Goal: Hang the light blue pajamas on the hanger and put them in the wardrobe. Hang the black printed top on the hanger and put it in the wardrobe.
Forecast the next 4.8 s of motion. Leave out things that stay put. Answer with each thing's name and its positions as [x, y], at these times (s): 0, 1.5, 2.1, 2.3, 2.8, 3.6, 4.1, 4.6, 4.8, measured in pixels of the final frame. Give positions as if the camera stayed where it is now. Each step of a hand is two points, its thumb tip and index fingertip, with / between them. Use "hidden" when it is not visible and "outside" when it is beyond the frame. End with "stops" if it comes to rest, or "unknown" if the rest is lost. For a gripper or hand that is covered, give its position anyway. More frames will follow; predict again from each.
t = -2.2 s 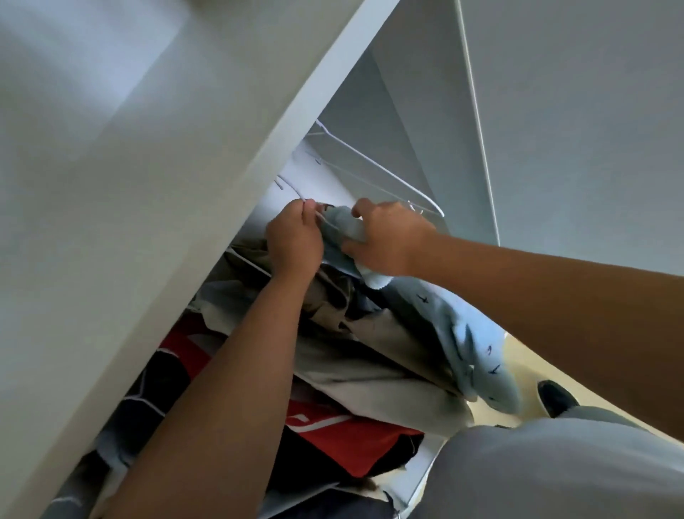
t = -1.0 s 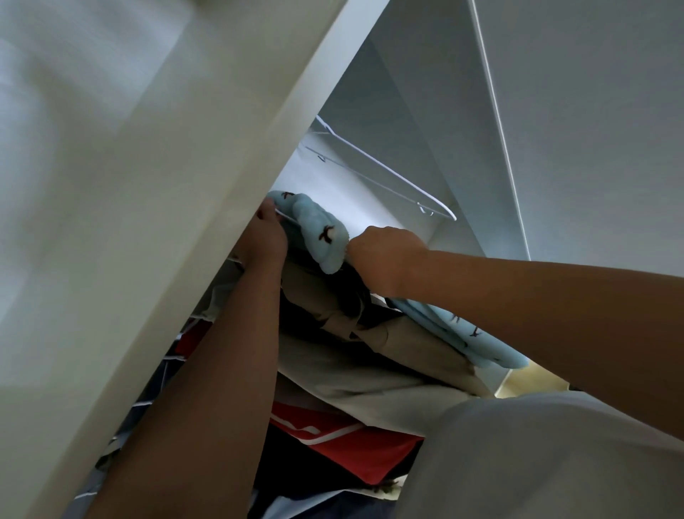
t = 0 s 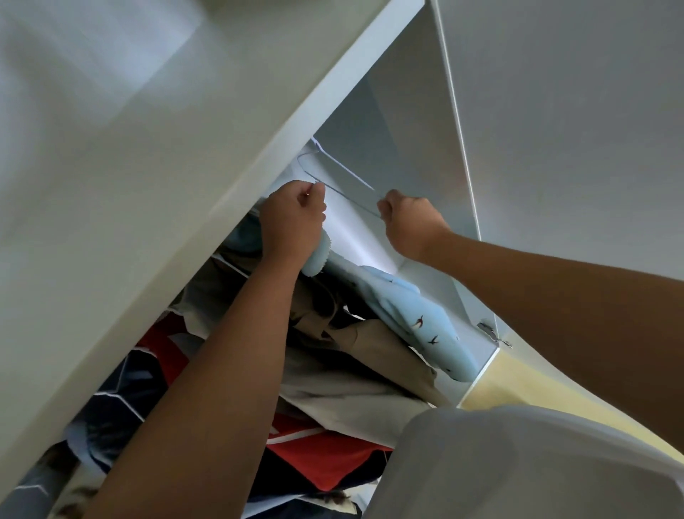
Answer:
white wire hanger: [337, 174] outside hidden hidden hidden hidden hidden hidden hidden
left hand: [316, 186]/[322, 207] outside unknown

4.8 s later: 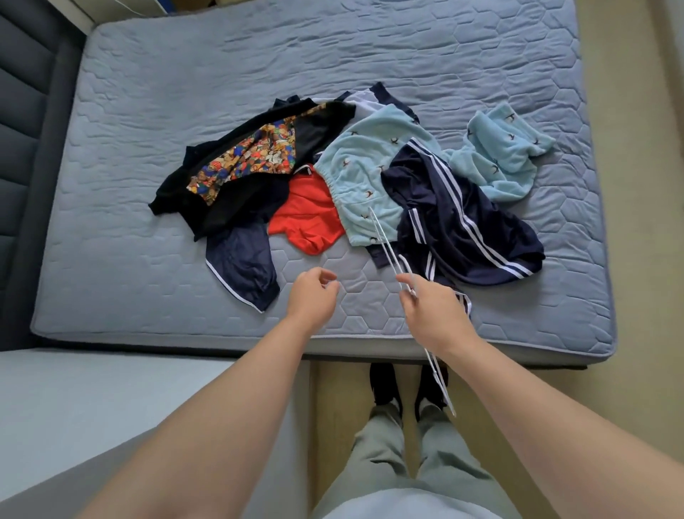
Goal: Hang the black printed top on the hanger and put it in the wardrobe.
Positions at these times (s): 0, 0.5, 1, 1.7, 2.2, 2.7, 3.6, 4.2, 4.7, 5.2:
white wire hanger: [408, 287] [306, 245] [288, 225] [296, 224] [310, 208] [446, 287] outside hidden hidden hidden
black top with colorful print: [246, 163] [246, 163] [246, 163] [248, 162] [257, 213] [322, 185] [497, 278] [617, 364] [655, 432] outside
left hand: [335, 281]/[333, 278] [239, 251]/[235, 245] [233, 226]/[233, 217] [214, 214]/[218, 209] [267, 186]/[264, 194] [178, 71]/[208, 59] unknown
right hand: [405, 288]/[399, 284] [311, 254]/[312, 264] [291, 229]/[289, 236] [295, 227]/[294, 234] [311, 217]/[309, 236] [401, 255]/[427, 204] [678, 444]/[650, 434] unknown

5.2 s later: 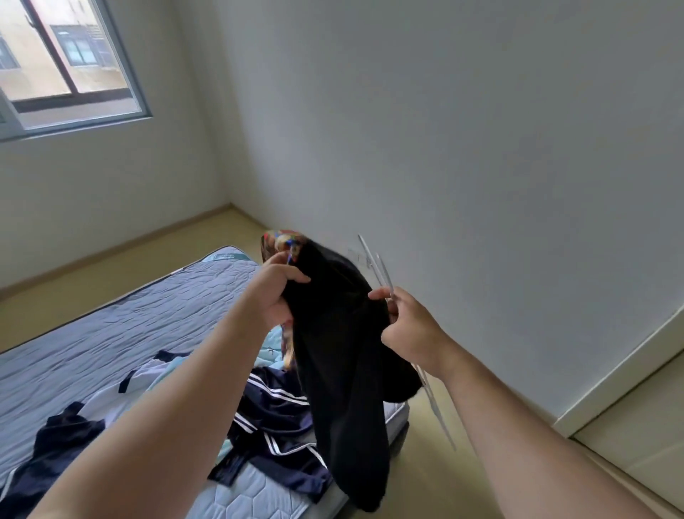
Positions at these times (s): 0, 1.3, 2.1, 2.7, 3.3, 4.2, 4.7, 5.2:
white wire hanger: [390, 300] [340, 313] [377, 334] [392, 324] [398, 319] [446, 323] [368, 310] [338, 280]
black top with colorful print: [340, 353] [298, 413] [346, 410] [336, 386] [336, 381] [307, 375] [270, 420] [297, 423]
left hand: [308, 287]/[311, 256] [254, 304]/[264, 277] [372, 345]/[346, 347] [326, 286]/[331, 286] [299, 319]/[307, 309] [282, 293]/[296, 278] [297, 302]/[309, 319] [261, 328]/[265, 334]
right hand: [393, 334]/[369, 298] [303, 300]/[331, 286] [368, 283]/[372, 272] [385, 275]/[395, 268] [392, 262]/[401, 254] [439, 295]/[447, 283] [401, 263]/[387, 276] [374, 254]/[365, 269]

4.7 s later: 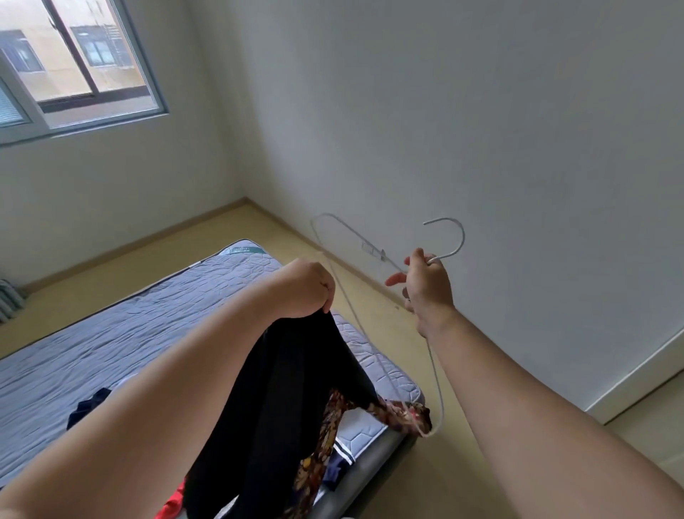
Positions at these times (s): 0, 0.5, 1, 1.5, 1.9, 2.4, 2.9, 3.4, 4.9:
white wire hanger: [385, 300] [355, 269] [348, 243] [344, 226] [338, 227] [336, 226] [338, 224] [297, 228] [242, 230]
black top with colorful print: [289, 407] [315, 410] [305, 415] [301, 409] [296, 398] [301, 385] [305, 379] [292, 392] [285, 392]
left hand: [314, 291]/[326, 308] [279, 317]/[283, 323] [282, 343]/[311, 323] [272, 330]/[306, 312] [266, 319]/[297, 298] [282, 305]/[312, 278] [284, 305]/[312, 270] [296, 262]/[294, 270] [268, 253]/[281, 275]
right hand: [419, 252]/[405, 266] [391, 242]/[382, 258] [393, 223]/[399, 245] [382, 222]/[395, 238] [378, 229]/[391, 243] [376, 226]/[385, 242] [377, 222]/[383, 246] [331, 231]/[314, 275] [308, 359]/[317, 329]

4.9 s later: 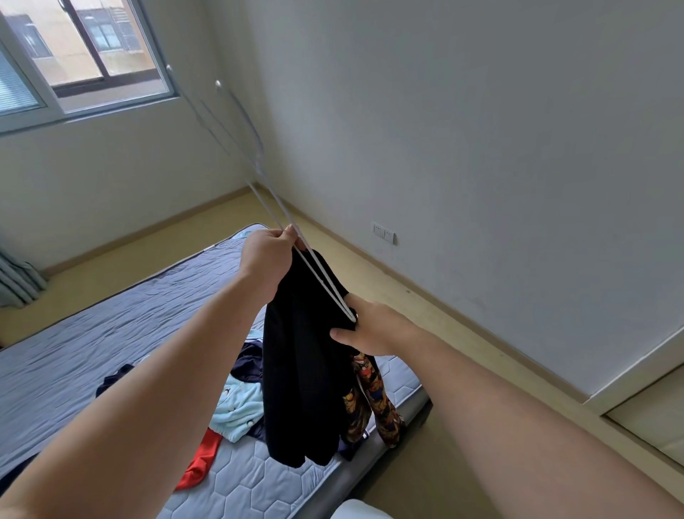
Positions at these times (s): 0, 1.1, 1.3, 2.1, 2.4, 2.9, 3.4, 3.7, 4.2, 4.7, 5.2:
white wire hanger: [269, 203] [345, 208] [356, 218] [336, 271] [337, 277] [338, 268] [334, 251] [330, 258] [334, 265] [353, 289] [356, 291]
black top with colorful print: [312, 358] [328, 347] [333, 352] [330, 355] [315, 335] [321, 337] [318, 334] [304, 338] [315, 341] [327, 354] [346, 360]
left hand: [294, 226]/[308, 247] [304, 233]/[304, 256] [314, 243]/[309, 267] [275, 264]/[303, 259] [259, 264]/[289, 243] [234, 263]/[283, 241] [241, 250]/[294, 216] [226, 240]/[290, 221] [204, 235]/[253, 236] [233, 231]/[256, 227] [247, 241]/[262, 233]
right hand: [333, 328]/[341, 302] [363, 270]/[375, 285] [355, 263]/[370, 269] [377, 279]/[389, 316] [387, 293]/[382, 324] [388, 281]/[384, 297] [372, 259]/[363, 292] [374, 271]/[379, 304] [381, 268]/[383, 283] [377, 284]/[387, 298] [379, 287]/[392, 297]

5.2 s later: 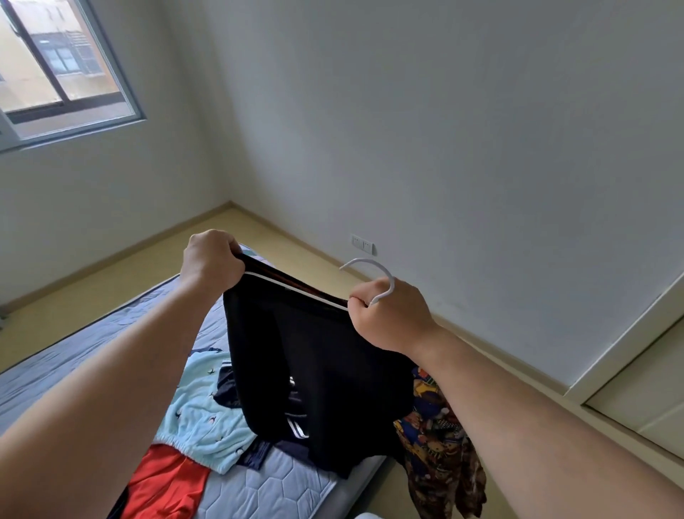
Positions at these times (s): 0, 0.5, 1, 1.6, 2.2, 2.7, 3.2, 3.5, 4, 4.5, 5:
white wire hanger: [342, 305] [351, 293] [373, 285] [369, 245] [366, 223] [450, 204] [597, 211] outside outside outside outside
black top with colorful print: [337, 375] [359, 377] [377, 373] [363, 343] [371, 321] [422, 315] [548, 335] [629, 351] outside outside outside
left hand: [228, 263]/[243, 254] [312, 276]/[332, 276] [367, 287]/[359, 292] [348, 242]/[349, 245] [346, 221]/[351, 224] [426, 199]/[432, 204] [559, 203]/[562, 208] [647, 210]/[649, 217] outside outside outside
right hand: [364, 299]/[378, 308] [366, 277]/[374, 298] [379, 265]/[379, 280] [429, 266]/[429, 273] [451, 241]/[442, 258] [567, 239]/[529, 285] outside outside outside outside outside

